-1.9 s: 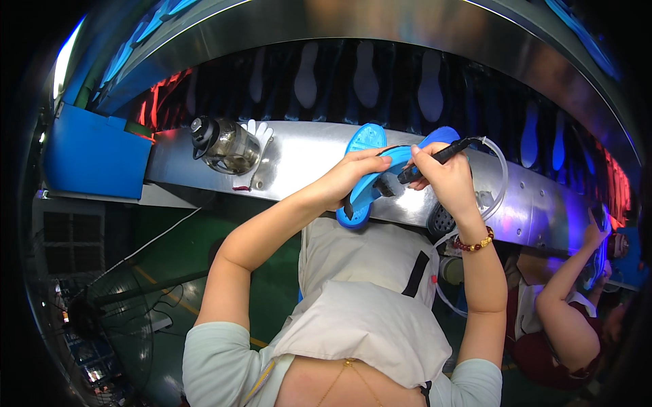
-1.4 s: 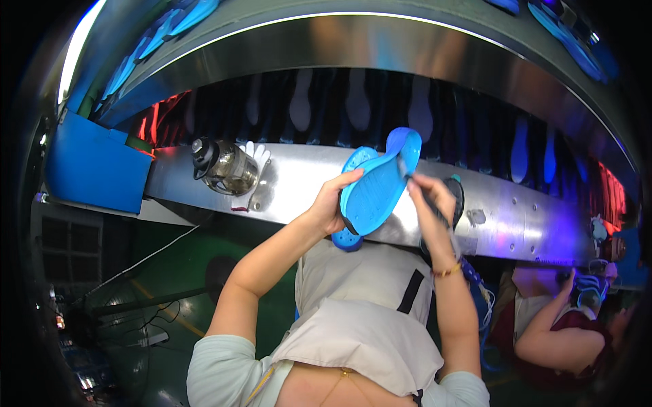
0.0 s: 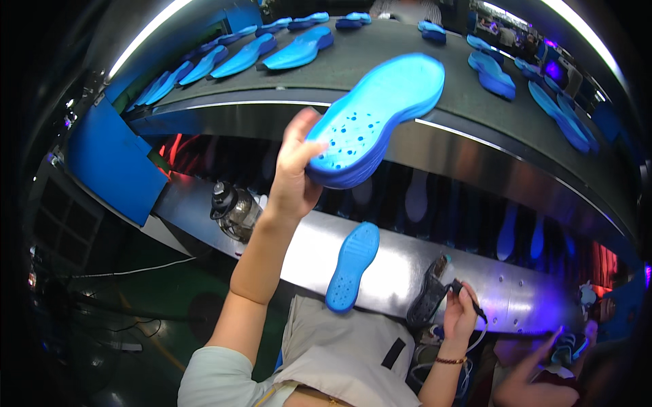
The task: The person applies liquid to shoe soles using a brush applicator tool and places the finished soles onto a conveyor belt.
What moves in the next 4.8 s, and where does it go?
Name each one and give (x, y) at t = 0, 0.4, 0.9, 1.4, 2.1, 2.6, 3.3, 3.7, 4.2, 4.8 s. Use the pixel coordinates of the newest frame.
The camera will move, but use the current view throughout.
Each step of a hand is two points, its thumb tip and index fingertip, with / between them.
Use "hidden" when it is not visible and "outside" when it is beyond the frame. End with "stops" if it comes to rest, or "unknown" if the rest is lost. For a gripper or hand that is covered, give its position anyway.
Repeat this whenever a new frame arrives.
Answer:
black brush applicator with tube: (461, 292) (438, 290) (388, 276) (397, 289) (412, 312) (407, 315) (403, 321) (431, 314) (427, 313) (410, 286)
blue shoe sole: (375, 117) (370, 271) (372, 275) (372, 278) (341, 235) (341, 229) (407, 256) (381, 287) (366, 277) (367, 276)
left hand: (323, 144)/(329, 124) (344, 257)/(384, 262) (337, 252)/(380, 253) (336, 248)/(386, 254) (291, 231)/(361, 220) (287, 220)/(357, 211) (369, 255)/(391, 261) (375, 265)/(381, 283) (341, 251)/(357, 263) (337, 236)/(385, 246)
right hand: (463, 293)/(463, 283) (439, 291)/(437, 279) (377, 272)/(379, 263) (386, 293)/(385, 280) (403, 313)/(400, 301) (400, 319)/(398, 308) (393, 327)/(388, 316) (418, 321)/(412, 312) (420, 317)/(415, 308) (397, 287)/(397, 278)

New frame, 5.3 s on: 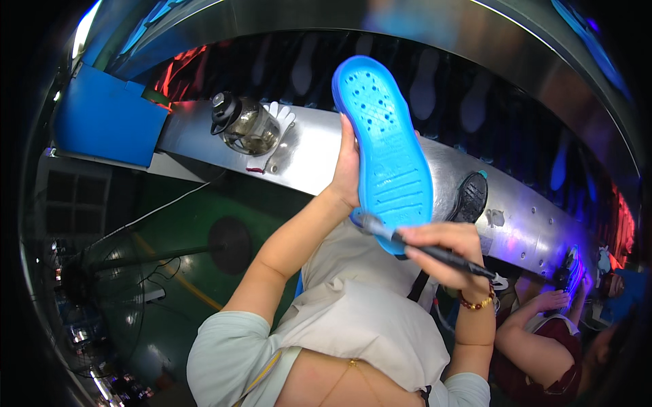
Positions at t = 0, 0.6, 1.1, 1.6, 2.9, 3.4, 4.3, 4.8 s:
black brush applicator with tube: (428, 249) (452, 225) (452, 220) (460, 254) (484, 243) (489, 222) (510, 219) (465, 159)
blue shoe sole: (387, 155) (417, 112) (424, 104) (424, 210) (428, 124) outside stops
blue shoe sole: hidden hidden hidden hidden outside outside (385, 121) (417, 192)
left hand: (339, 115)/(404, 119) (341, 130)/(402, 118) (350, 119)/(399, 108) (426, 175)/(432, 193) (339, 113)/(381, 111) unknown
right hand: (417, 251)/(413, 235) (449, 240)/(451, 222) (439, 237)/(437, 220) (446, 258)/(439, 247) (485, 253)/(478, 231) (486, 224)/(490, 212) (512, 222)/(515, 207) (459, 156)/(458, 148)

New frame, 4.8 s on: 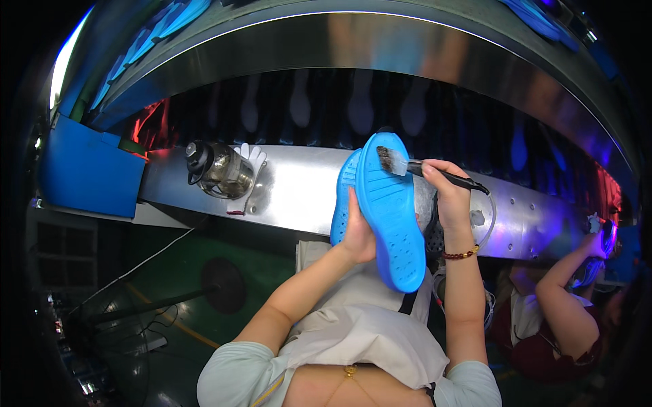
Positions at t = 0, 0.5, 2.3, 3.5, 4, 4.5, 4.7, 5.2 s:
black brush applicator with tube: (430, 171) (421, 217) (410, 253) (443, 256) (409, 238) (420, 275) (415, 270) (412, 263)
blue shoe sole: (390, 211) (365, 203) (385, 137) (373, 211) (376, 202) (352, 181) (345, 171) (375, 138)
left hand: (349, 187)/(407, 190) (323, 181)/(383, 183) (333, 190)/(366, 165) (326, 191)/(352, 193) (337, 166)/(391, 169) (294, 158)/(363, 144) (284, 147)/(361, 132) (330, 173)/(371, 157)
right hand: (424, 169)/(422, 162) (409, 220)/(406, 209) (405, 263)/(403, 248) (435, 266)/(431, 254) (402, 238)/(403, 228) (406, 279)/(403, 270) (406, 274)/(401, 261) (407, 268)/(406, 254)

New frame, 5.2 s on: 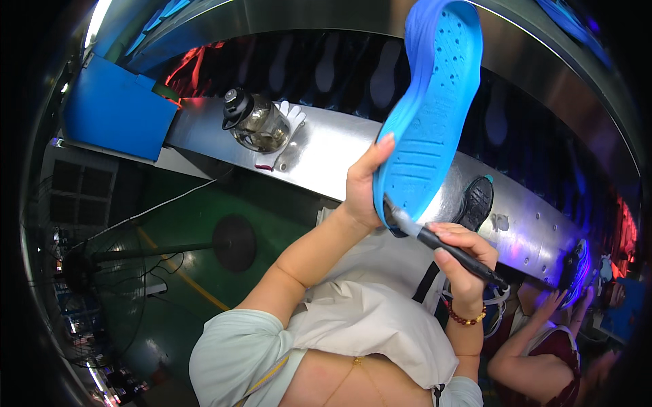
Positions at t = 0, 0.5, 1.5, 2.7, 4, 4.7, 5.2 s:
black brush applicator with tube: (443, 247) (452, 247) (474, 240) (487, 162) (434, 215) (423, 218) (414, 221)
blue shoe sole: (430, 114) (444, 113) (429, 206) (419, 169) (418, 159) (414, 164) (413, 174)
left hand: (382, 136)/(424, 131) (387, 120)/(428, 111) (431, 185)/(431, 192) (406, 152)/(417, 157) (391, 148)/(418, 159) (391, 152)/(411, 162) (391, 153)/(407, 170)
right hand: (437, 252)/(440, 237) (446, 254)/(445, 238) (466, 247)/(462, 235) (485, 144)/(477, 152) (431, 209)/(432, 201) (420, 213)/(423, 205) (414, 221)/(414, 213)

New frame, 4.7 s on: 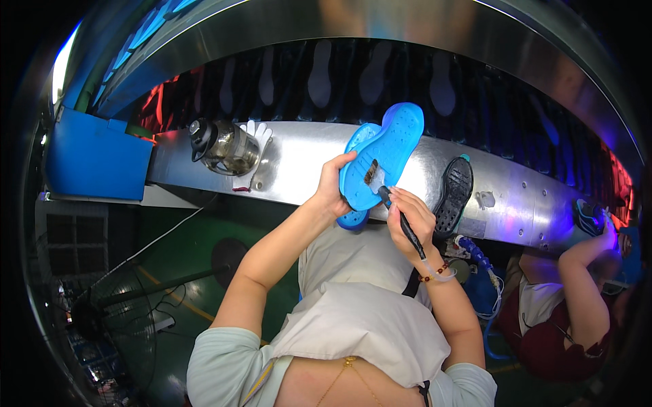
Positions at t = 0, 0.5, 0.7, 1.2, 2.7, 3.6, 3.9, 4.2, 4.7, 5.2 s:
black brush applicator with tube: (397, 211) (388, 216) (387, 217) (389, 218) (440, 174) (482, 191) (486, 200) (476, 202) (482, 195) (450, 183)
blue shoe sole: (383, 158) (383, 167) (384, 168) (385, 172) (373, 142) outside outside outside outside hidden
blue shoe sole: hidden hidden hidden hidden hidden outside outside outside outside (391, 186)
left hand: (354, 150)/(378, 156) (354, 152)/(376, 165) (355, 152)/(375, 167) (358, 153)/(375, 169) (347, 136)/(368, 138) outside outside outside (276, 30)/(294, 15) (351, 159)/(410, 167)
right hand: (394, 206)/(395, 198) (389, 216)/(387, 208) (389, 217)/(387, 208) (387, 220)/(386, 208) (453, 170)/(438, 167) (513, 207)/(489, 183) (502, 208)/(491, 190) (483, 204)/(477, 191) (482, 199)/(482, 184) (452, 187)/(447, 172)

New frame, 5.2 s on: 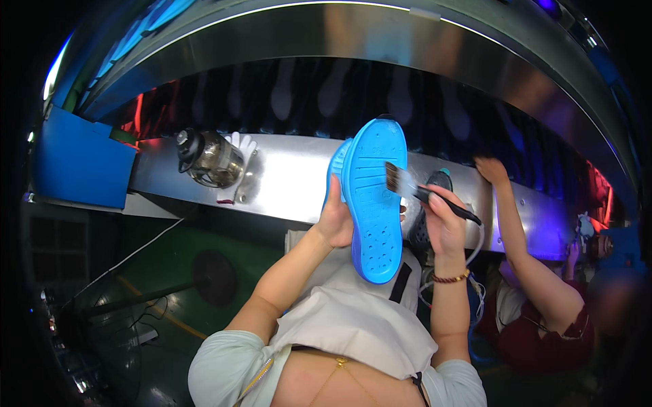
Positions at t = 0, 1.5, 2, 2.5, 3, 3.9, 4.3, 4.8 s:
black brush applicator with tube: (432, 197) (430, 186) (420, 242) (415, 234) (405, 241) (424, 243) (431, 246) (425, 219)
blue shoe sole: (375, 200) (374, 188) (343, 149) (331, 133) (390, 137) (386, 202) (368, 194) (345, 164)
left hand: (338, 174)/(393, 182) (328, 156)/(387, 161) (285, 146)/(372, 133) (262, 134)/(351, 111) (329, 148)/(374, 140) (380, 171)/(384, 189) (348, 161)/(361, 178) (289, 136)/(345, 131)
right hand: (434, 201)/(429, 186) (422, 193)/(415, 178) (408, 251)/(403, 239) (403, 243)/(400, 229) (398, 252)/(391, 234) (421, 247)/(413, 241) (423, 250)/(416, 241) (416, 226)/(415, 210)

